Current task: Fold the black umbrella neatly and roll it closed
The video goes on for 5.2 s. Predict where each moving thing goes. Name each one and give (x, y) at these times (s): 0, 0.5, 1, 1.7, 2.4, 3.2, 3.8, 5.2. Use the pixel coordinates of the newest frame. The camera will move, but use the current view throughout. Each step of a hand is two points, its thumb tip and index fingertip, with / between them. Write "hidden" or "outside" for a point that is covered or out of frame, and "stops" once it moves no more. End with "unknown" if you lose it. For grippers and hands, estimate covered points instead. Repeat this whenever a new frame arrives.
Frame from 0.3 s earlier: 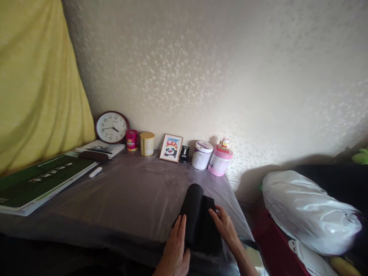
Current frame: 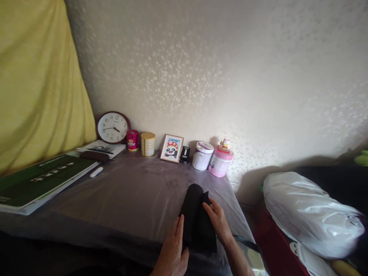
left hand: (182, 251)/(182, 217) (180, 248)/(178, 216) (179, 248)/(175, 211) (178, 249)/(179, 218) (179, 247)/(178, 217) stops
right hand: (204, 203)/(203, 199) (187, 197)/(188, 193) (184, 200)/(182, 205) (180, 210)/(175, 212) (196, 185)/(193, 183) (202, 205)/(201, 202) (183, 201)/(185, 195) (190, 184)/(186, 184)

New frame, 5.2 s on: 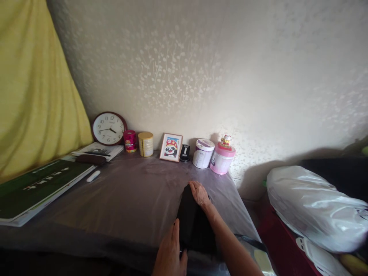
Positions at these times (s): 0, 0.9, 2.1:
right hand: (191, 184)/(186, 184) (204, 205)/(205, 201) (197, 199)/(198, 197)

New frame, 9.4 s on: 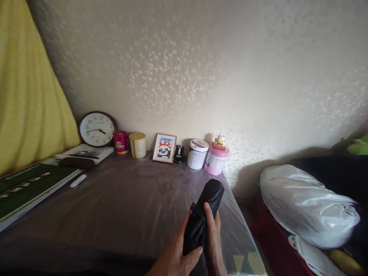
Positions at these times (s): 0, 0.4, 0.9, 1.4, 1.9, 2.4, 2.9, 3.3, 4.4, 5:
black folding umbrella: (202, 219) (195, 218) (190, 220) (188, 218) (186, 218) (187, 218) (187, 218) (186, 218) (182, 220) (182, 220)
right hand: (206, 204)/(205, 201) (198, 206)/(209, 199) (199, 213)/(194, 206) (199, 219)/(195, 217) (199, 234)/(198, 227) (205, 235)/(201, 234) (200, 224)/(195, 223) (191, 218)/(184, 219) (186, 214)/(180, 208) (192, 216)/(189, 213)

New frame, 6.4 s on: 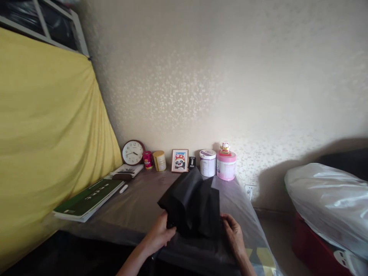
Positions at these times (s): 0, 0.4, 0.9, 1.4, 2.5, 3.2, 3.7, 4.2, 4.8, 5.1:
black folding umbrella: (190, 205) (193, 209) (197, 210) (199, 213) (210, 222) (211, 224) (210, 223) stops
left hand: (176, 226)/(177, 215) (176, 231)/(178, 216) (181, 237)/(178, 235) (190, 238)/(189, 229) (190, 248)/(198, 221) (196, 240)/(200, 224) (200, 252)/(202, 230) (195, 256)/(203, 219) stops

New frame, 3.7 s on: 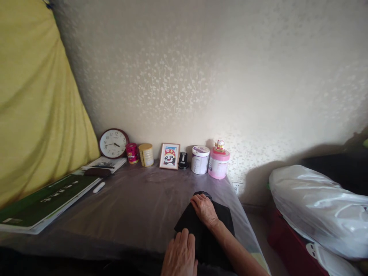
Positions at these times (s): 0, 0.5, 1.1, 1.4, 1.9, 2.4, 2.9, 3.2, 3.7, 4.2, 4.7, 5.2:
left hand: (190, 263)/(193, 236) (184, 269)/(194, 223) (184, 265)/(192, 224) (186, 268)/(191, 224) (187, 269)/(191, 223) (189, 272)/(191, 226) (190, 257)/(186, 223) (195, 255)/(194, 227) (191, 265)/(192, 225) (188, 265)/(193, 224) (188, 264)/(192, 224) (189, 262)/(191, 225)
right hand: (192, 199)/(192, 203) (201, 192)/(199, 190) (197, 194)/(193, 199) unknown

